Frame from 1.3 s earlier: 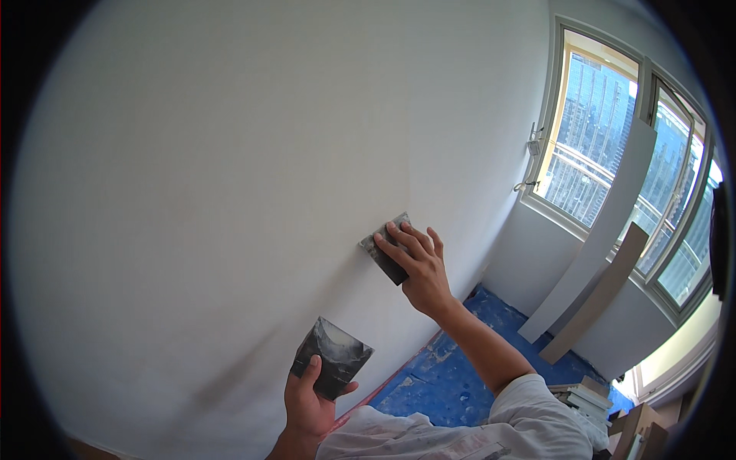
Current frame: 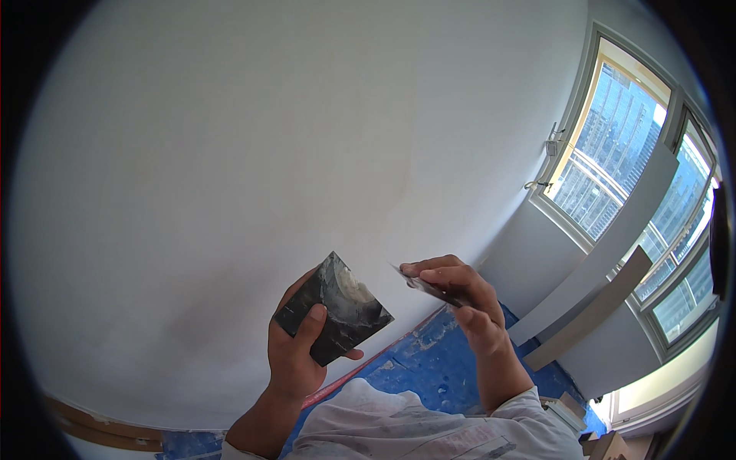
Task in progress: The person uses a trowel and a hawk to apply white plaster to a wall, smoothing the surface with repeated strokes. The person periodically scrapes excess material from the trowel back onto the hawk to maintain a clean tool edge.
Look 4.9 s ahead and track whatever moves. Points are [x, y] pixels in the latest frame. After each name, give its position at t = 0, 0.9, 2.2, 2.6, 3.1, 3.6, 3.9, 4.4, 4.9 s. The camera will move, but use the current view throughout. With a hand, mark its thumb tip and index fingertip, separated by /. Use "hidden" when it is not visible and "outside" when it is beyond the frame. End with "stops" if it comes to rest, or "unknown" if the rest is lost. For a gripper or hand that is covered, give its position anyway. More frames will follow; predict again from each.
dark metal plaster scraper: [333, 309] [302, 310] [325, 293] [357, 284] [378, 305] [347, 295] [339, 316] [338, 303] [327, 309]
dark metal plaster scraper: [429, 287] [406, 92] [434, 228] [430, 299] hidden hidden hidden outside [436, 112]
left hand: [322, 306]/[325, 269] [294, 312]/[284, 273] [309, 307]/[310, 251] [338, 307]/[372, 290] [357, 330]/[374, 312] [333, 322]/[343, 304] [328, 319]/[339, 302] [324, 325]/[335, 307] [313, 331]/[322, 311]
right hand: [457, 310]/[422, 276] [393, 126]/[392, 81] [458, 246]/[425, 215] [461, 288]/[414, 256] unknown

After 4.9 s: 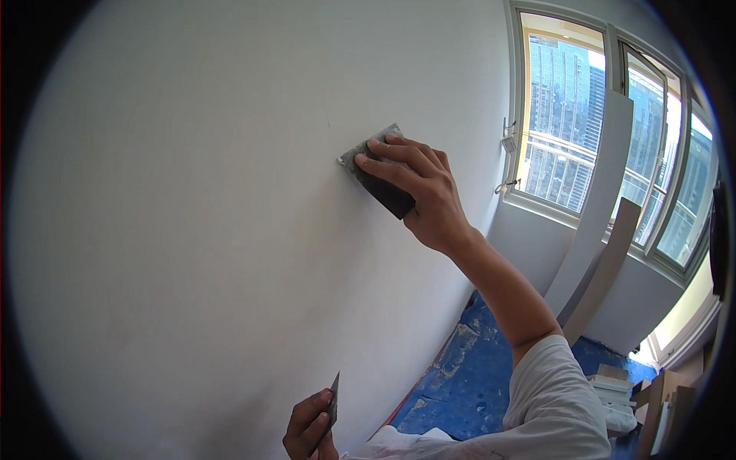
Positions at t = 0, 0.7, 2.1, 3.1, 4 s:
dark metal plaster scraper: [331, 404] [320, 423] [336, 406] outside outside
dark metal plaster scraper: [379, 170] [407, 185] [398, 316] outside outside
left hand: [325, 425]/[326, 411] [322, 436]/[315, 418] [316, 406]/[322, 390] outside outside
right hand: [399, 190]/[361, 161] [418, 199]/[398, 168] [401, 332]/[390, 300] outside outside

